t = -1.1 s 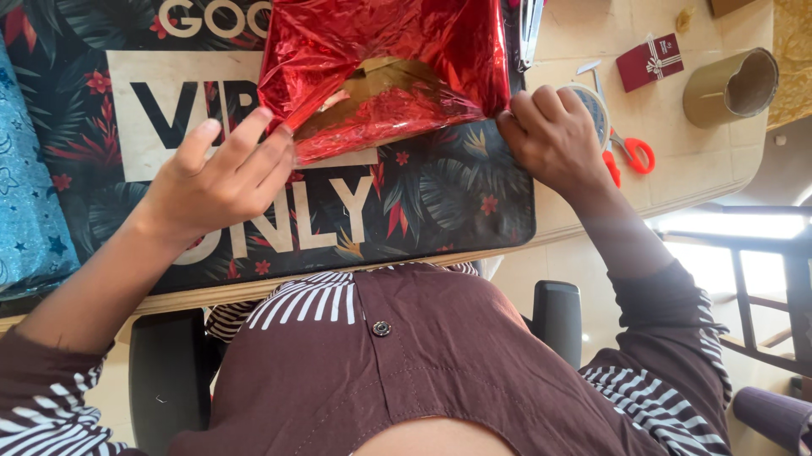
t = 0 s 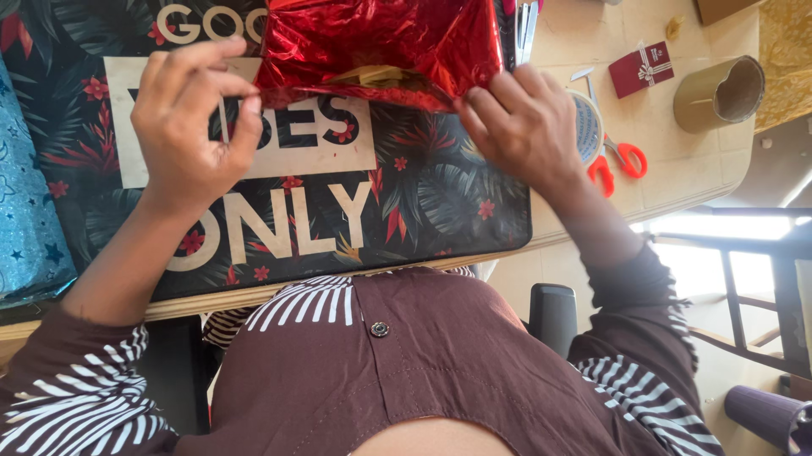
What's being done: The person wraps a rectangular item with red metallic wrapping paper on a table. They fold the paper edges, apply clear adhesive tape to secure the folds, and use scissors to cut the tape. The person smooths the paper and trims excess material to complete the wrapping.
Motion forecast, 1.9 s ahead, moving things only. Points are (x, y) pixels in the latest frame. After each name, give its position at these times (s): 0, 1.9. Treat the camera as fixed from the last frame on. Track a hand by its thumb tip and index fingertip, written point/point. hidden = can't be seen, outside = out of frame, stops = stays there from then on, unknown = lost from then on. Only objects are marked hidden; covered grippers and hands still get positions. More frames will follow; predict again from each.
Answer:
box in red metallic wrapping paper: (381, 48) (411, 39)
left hand: (248, 96)/(241, 97) (344, 27)/outside
right hand: (457, 107)/(471, 106) (406, 65)/(401, 44)

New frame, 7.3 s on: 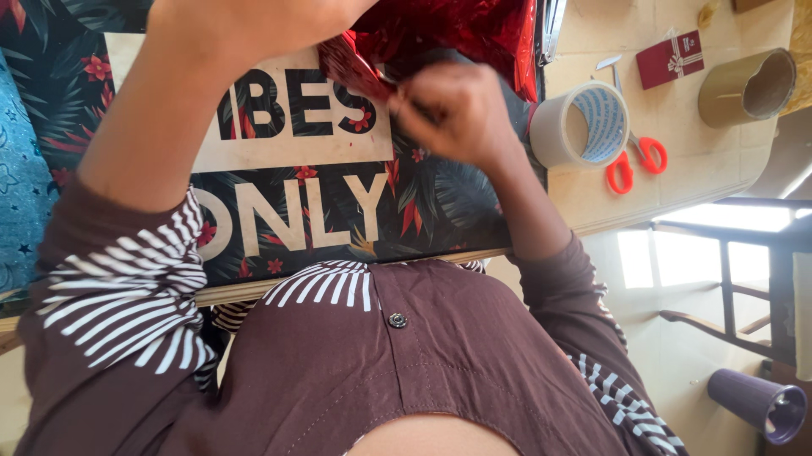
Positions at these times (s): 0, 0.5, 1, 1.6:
box in red metallic wrapping paper: (431, 35) (401, 59) (419, 56) (422, 49)
right hand: (393, 100)/(414, 106) (396, 124)/(405, 71) (409, 149)/(386, 118) (396, 92)/(396, 103)

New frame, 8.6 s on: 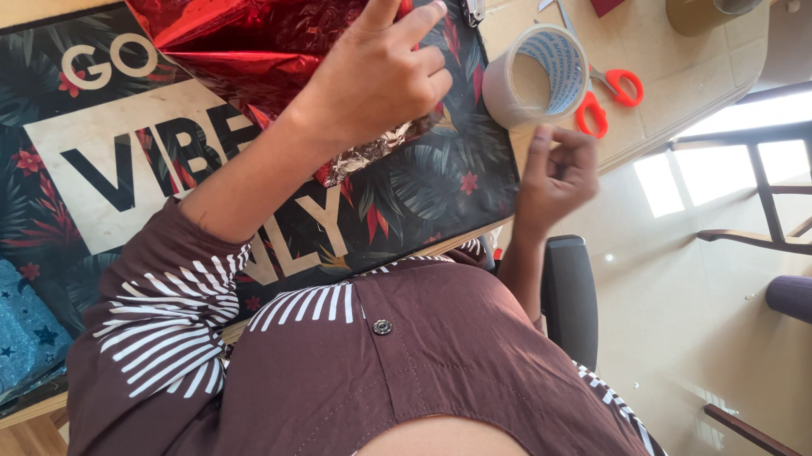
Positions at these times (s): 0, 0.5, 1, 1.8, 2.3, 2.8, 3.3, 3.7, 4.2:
box in red metallic wrapping paper: (273, 53) (308, 67) (308, 67) (308, 67) (230, 59) (321, 70) (302, 77) (300, 75) (335, 75)
clear adhesive tape roll: (535, 79) (552, 68) (549, 67) (542, 72) (498, 87) stops
left hand: (422, 74)/(408, 81) (514, 101)/(535, 66) (519, 118)/(539, 86) (515, 121)/(502, 91) (420, 56)/(428, 40) (357, 33)/(360, 22) (414, 38)/(368, 22) (325, 44)/(325, 40) (277, 58)/(280, 51)
right hand: (545, 128)/(547, 139) (549, 99)/(561, 99) (538, 117)/(550, 109) (509, 172)/(536, 139) (473, 159)/(486, 138) (388, 58)/(423, 60) (341, 132)/(354, 132) (379, 107)/(395, 116) (336, 38)/(323, 18)

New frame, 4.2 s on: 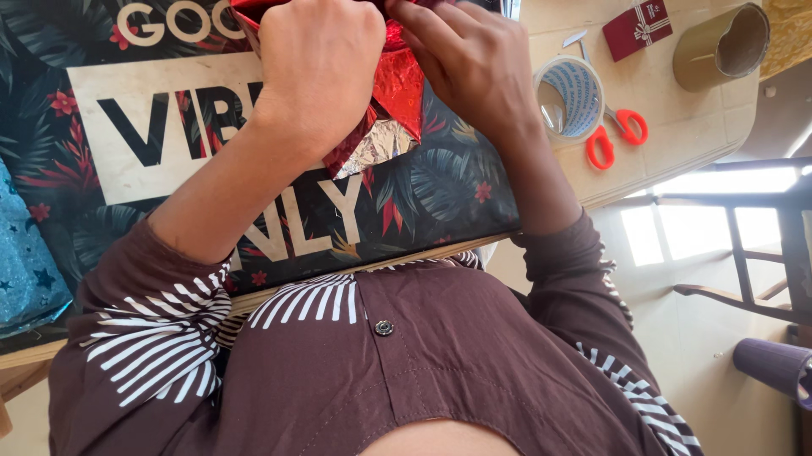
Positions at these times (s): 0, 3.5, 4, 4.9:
box in red metallic wrapping paper: (381, 70) (364, 74) (363, 75) outside
right hand: (412, 33)/(407, 12) (392, 40)/(436, 1) (403, 18)/(416, 3) (391, 26)/(424, 11)

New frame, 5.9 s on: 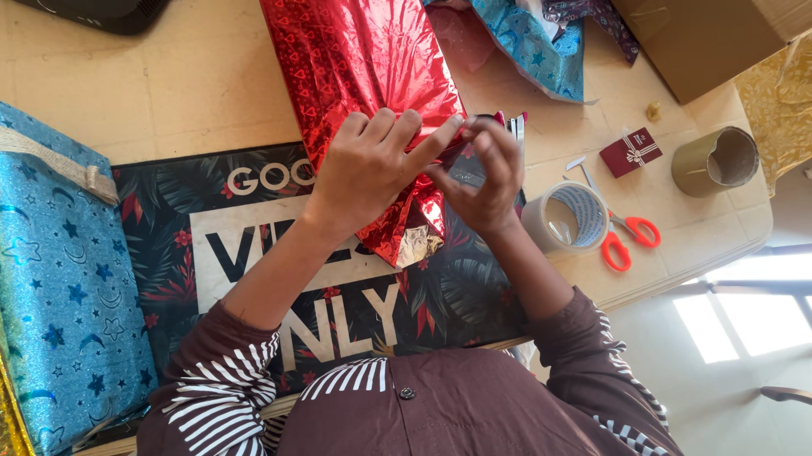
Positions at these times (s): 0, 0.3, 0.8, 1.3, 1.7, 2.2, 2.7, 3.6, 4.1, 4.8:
left hand: (419, 152)/(456, 111) (416, 149)/(460, 107) (414, 158)/(437, 113) (360, 197)/(328, 61) (349, 178)/(306, 54) (396, 233)/(369, 172) (368, 218)/(379, 183) (371, 178)/(372, 171) (335, 137)/(344, 129) (342, 147)/(320, 81)
right hand: (425, 159)/(473, 137) (439, 147)/(479, 111) (460, 147)/(490, 126) (440, 174)/(459, 134) (435, 158)/(455, 124) (423, 187)/(442, 158) (442, 197)/(417, 178) (423, 164)/(424, 162) (418, 129)/(426, 132) (379, 167)/(425, 100)

